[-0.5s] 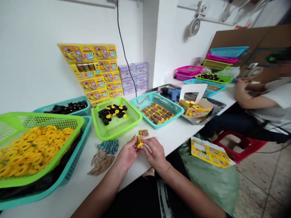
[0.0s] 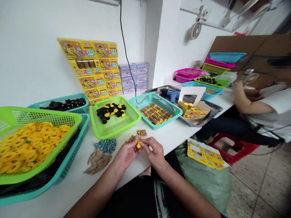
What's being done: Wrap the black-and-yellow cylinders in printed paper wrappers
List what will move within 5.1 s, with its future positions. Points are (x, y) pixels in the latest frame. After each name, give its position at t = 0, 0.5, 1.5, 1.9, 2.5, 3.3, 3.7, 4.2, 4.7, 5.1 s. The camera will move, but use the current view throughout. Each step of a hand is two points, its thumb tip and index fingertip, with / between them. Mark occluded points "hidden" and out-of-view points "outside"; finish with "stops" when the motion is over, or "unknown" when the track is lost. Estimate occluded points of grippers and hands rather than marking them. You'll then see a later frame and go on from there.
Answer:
wrapped black-and-yellow cylinder: (139, 144) (140, 144) (149, 118) hidden hidden hidden hidden hidden hidden hidden
printed paper wrapper: hidden hidden hidden hidden hidden (128, 146) (130, 142) (127, 141) (124, 140) (129, 139)
left hand: (138, 139)/(138, 138) (138, 139)/(137, 140) (135, 136)/(136, 139) (136, 136)/(136, 143) (129, 145)/(125, 143) (129, 142)/(128, 142) (127, 141)/(126, 144) (126, 139)/(123, 146) (129, 139)/(123, 144) (129, 141)/(125, 145)
right hand: (143, 143)/(140, 141) (137, 148)/(138, 139) (145, 119)/(146, 118) (139, 104)/(141, 102) (137, 134)/(139, 137) (130, 142)/(134, 143) (132, 139)/(135, 140) (129, 119)/(131, 121) (119, 116)/(120, 112) (125, 127)/(127, 129)

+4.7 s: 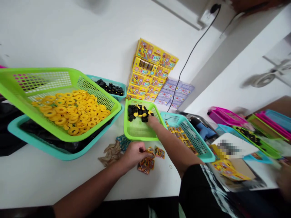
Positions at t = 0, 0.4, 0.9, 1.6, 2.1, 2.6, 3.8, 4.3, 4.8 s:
black-and-yellow cylinder: hidden (160, 148) (159, 160) (158, 160) (156, 160) (156, 166) (155, 160) (152, 155) (152, 159)
printed paper wrapper: (147, 152) (153, 155) (152, 157) (154, 160) (154, 161) (155, 169) (155, 158) (152, 154) (153, 157)
left hand: (152, 155)/(144, 155) (152, 157)/(146, 158) (154, 162)/(151, 161) (159, 167)/(154, 163) (159, 166)/(154, 164) (157, 163)/(157, 163) (153, 153)/(154, 153) stops
right hand: (147, 122)/(148, 119) (160, 143)/(157, 145) (158, 158)/(157, 159) (155, 157)/(157, 160) (159, 160)/(156, 161) (163, 161)/(159, 153) (154, 166)/(158, 156) (156, 163)/(156, 156) (156, 164)/(154, 156)

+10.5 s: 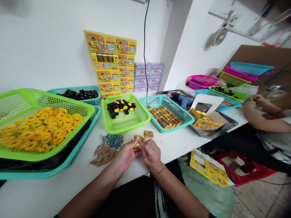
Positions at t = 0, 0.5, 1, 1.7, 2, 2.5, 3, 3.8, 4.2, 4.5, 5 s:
black-and-yellow cylinder: (138, 142) (139, 142) (139, 141) (139, 142) (139, 142) (139, 143) (141, 141) (151, 101) hidden hidden hidden
left hand: (139, 138)/(141, 140) (140, 139)/(142, 141) (137, 138)/(141, 138) (138, 138)/(141, 140) (137, 139)/(140, 139) (140, 140)/(142, 141) (144, 147)/(141, 139) (133, 139)/(130, 143) (114, 150)/(114, 145) (116, 149)/(116, 143) (135, 149)/(132, 148)
right hand: (142, 146)/(138, 143) (143, 146)/(139, 141) (141, 146)/(139, 138) (141, 146)/(139, 141) (141, 146)/(140, 141) (142, 146)/(138, 144) (136, 143)/(136, 142) (149, 100)/(151, 101) (143, 126)/(145, 126) (143, 142)/(145, 141) (143, 142)/(145, 142)

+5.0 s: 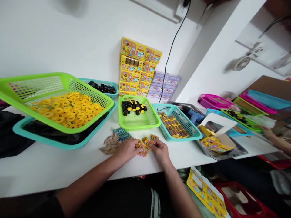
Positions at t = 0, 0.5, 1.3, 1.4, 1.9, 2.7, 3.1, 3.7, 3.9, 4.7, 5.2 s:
black-and-yellow cylinder: hidden hidden (141, 109) (145, 122) (153, 142) (154, 147) (153, 147) (154, 152) (154, 152) (152, 150) (149, 147)
printed paper wrapper: (141, 145) (142, 139) (141, 138) (141, 137) (146, 140) (147, 147) (145, 147) (146, 147) (146, 150) (147, 152) (147, 148)
left hand: (141, 148)/(138, 146) (143, 139)/(139, 145) (143, 139)/(137, 141) (143, 139)/(138, 141) (145, 141)/(141, 144) (149, 151)/(144, 149) (148, 150)/(144, 150) (148, 150)/(143, 150) (148, 156)/(142, 152) (149, 157)/(146, 154) (150, 151)/(147, 150)
right hand: (149, 144)/(151, 145) (147, 125)/(148, 127) (143, 108)/(141, 110) (146, 117)/(144, 120) (154, 139)/(149, 137) (157, 143)/(153, 142) (156, 143)/(152, 143) (156, 148)/(152, 143) (157, 148)/(151, 144) (153, 146)/(151, 146) (148, 145)/(148, 147)

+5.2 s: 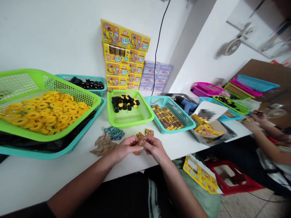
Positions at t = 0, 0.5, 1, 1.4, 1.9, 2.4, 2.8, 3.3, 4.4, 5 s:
black-and-yellow cylinder: (142, 143) (141, 141) (141, 141) (140, 141) (138, 139) (136, 137) (135, 137) (135, 138) (135, 138) (139, 140)
printed paper wrapper: (140, 144) (139, 142) (137, 146) (136, 143) (136, 138) (135, 135) (134, 135) (134, 136) (135, 137) (139, 139)
left hand: (143, 147)/(141, 147) (143, 148)/(139, 145) (141, 143)/(141, 144) (138, 138)/(140, 141) (135, 135)/(134, 137) (133, 132)/(135, 133) (134, 132)/(136, 134) (135, 133)/(136, 135) (135, 134)/(136, 135) (136, 136)/(135, 136)
right hand: (141, 141)/(141, 143) (141, 142)/(141, 141) (142, 142)/(139, 136) (137, 145)/(137, 139) (136, 143)/(138, 135) (137, 142)/(137, 134) (137, 141)/(136, 133) (138, 141)/(136, 133) (138, 141)/(137, 136) (136, 143)/(136, 136)

